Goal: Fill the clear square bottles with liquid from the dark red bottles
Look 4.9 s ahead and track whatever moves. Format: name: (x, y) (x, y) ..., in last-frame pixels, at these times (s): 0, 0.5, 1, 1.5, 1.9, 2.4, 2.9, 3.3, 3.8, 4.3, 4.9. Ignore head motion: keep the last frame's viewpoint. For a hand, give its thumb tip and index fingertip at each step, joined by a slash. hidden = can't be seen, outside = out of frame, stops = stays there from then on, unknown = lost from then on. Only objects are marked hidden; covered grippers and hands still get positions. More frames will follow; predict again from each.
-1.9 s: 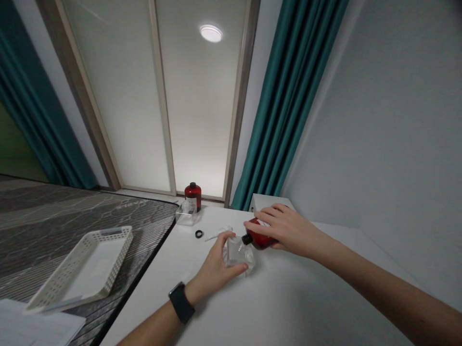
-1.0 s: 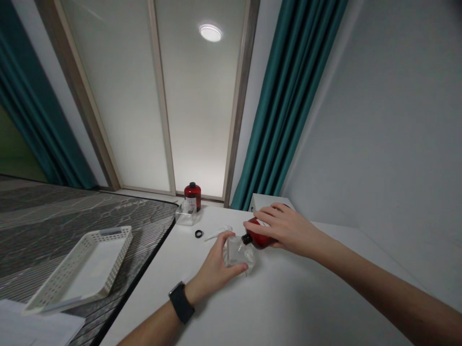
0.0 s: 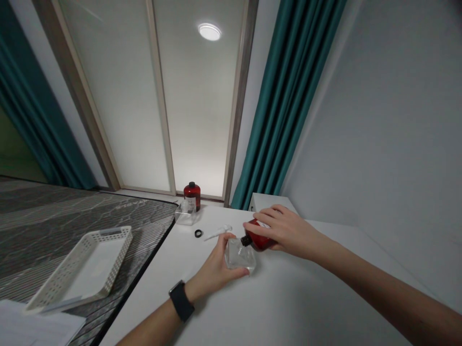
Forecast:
dark red bottle: (261, 235) (260, 237) (265, 233) (269, 236) (270, 232) stops
left hand: (246, 271)/(237, 241) (247, 272)/(236, 242) (245, 271)/(235, 243) (243, 273)/(235, 244) (242, 274)/(234, 244) (244, 276)/(236, 246) (247, 278)/(238, 249) (244, 278)/(237, 250) (243, 280)/(241, 248) (237, 274)/(243, 244) (234, 274)/(234, 265)
right hand: (265, 245)/(245, 227) (259, 251)/(243, 227) (260, 250)/(254, 213) (263, 239)/(268, 218) (275, 233)/(286, 214) (251, 268)/(245, 244) (246, 269)/(240, 248) (255, 277)/(241, 260) (258, 269)/(249, 260) (247, 272)/(242, 247) (248, 273)/(244, 263)

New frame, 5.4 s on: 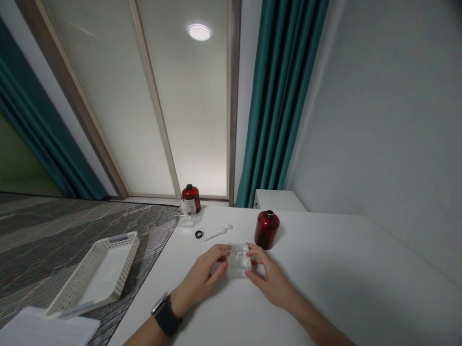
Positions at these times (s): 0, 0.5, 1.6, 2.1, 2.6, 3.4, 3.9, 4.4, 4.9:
white pump dispenser with tube: (220, 232) (221, 229) (235, 242) (250, 236) (252, 238) (241, 244) stops
left hand: (226, 263)/(233, 257) (218, 235)/(220, 229) (236, 246)/(231, 244) (233, 247)/(235, 238) (232, 245)/(234, 234) (233, 272)/(231, 247) (234, 268)/(234, 245) stops
right hand: (250, 271)/(245, 258) (250, 271)/(246, 258) (241, 248)/(243, 237) (255, 236)/(264, 220) (257, 238)/(265, 219) (246, 251)/(240, 227) (243, 255)/(235, 230) (238, 250)/(240, 226) (239, 254)/(244, 228)

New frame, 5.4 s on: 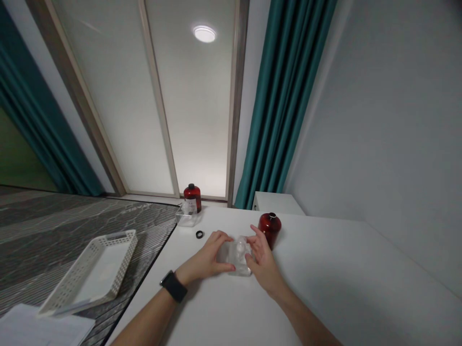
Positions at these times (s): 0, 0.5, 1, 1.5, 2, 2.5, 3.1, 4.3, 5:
clear square bottle: (240, 259) (240, 259) (240, 260) (241, 260) (239, 259) (240, 259) (239, 257) (239, 258) (231, 229)
white pump dispenser with tube: (241, 246) (241, 246) (241, 245) (242, 244) (241, 245) (241, 245) (242, 247) (242, 247) (233, 221)
black bottle cap: (200, 235) (200, 235) (200, 235) (200, 235) (200, 235) (200, 235) (200, 235) (207, 246) (213, 235)
left hand: (237, 270)/(236, 244) (237, 270)/(237, 242) (233, 268)/(234, 244) (234, 269)/(234, 245) (234, 268)/(234, 245) (234, 267)/(235, 244) (233, 268)/(235, 245) (207, 251)/(207, 247) (215, 238)/(215, 235)
right hand: (244, 256)/(250, 228) (240, 257)/(243, 229) (242, 252)/(245, 229) (242, 251)/(244, 227) (241, 251)/(244, 227) (240, 252)/(244, 228) (239, 262)/(244, 231) (236, 268)/(242, 233) (228, 236)/(237, 209)

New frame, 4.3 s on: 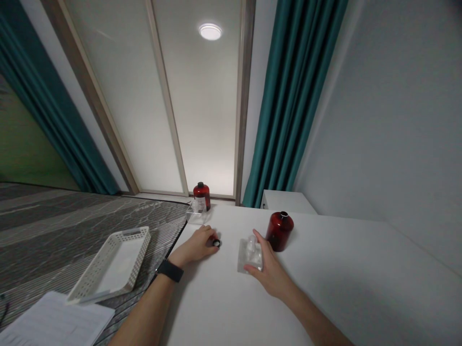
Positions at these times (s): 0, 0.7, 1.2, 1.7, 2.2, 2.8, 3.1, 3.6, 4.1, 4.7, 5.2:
dark red bottle: (279, 231) (279, 231) (279, 231) (279, 231) (279, 231) (268, 241) (251, 254) (247, 253) (254, 261) stops
clear square bottle: (250, 257) (241, 227) stops
white pump dispenser with tube: (252, 245) (243, 219) stops
black bottle cap: (217, 243) (222, 233) (230, 234) (252, 253) (308, 222) (289, 230) (270, 241) (264, 243) (256, 241) stops
left hand: (217, 248)/(217, 244) (224, 236)/(224, 232) (233, 238)/(231, 233) (252, 258)/(254, 247) (249, 255)/(257, 250) (251, 259)/(255, 235) (252, 256)/(247, 234) (248, 251)/(243, 231) (252, 259)/(250, 236) (253, 260)/(249, 238) (255, 260)/(255, 235)
right hand: (247, 266)/(252, 232) (238, 234)/(246, 207) (249, 232)/(256, 212) (256, 250)/(257, 250) (307, 225)/(314, 222) (289, 228)/(294, 224) (269, 244)/(273, 238) (263, 249)/(265, 240) (261, 246)/(255, 240) (261, 246)/(255, 241) (261, 247)/(260, 229)

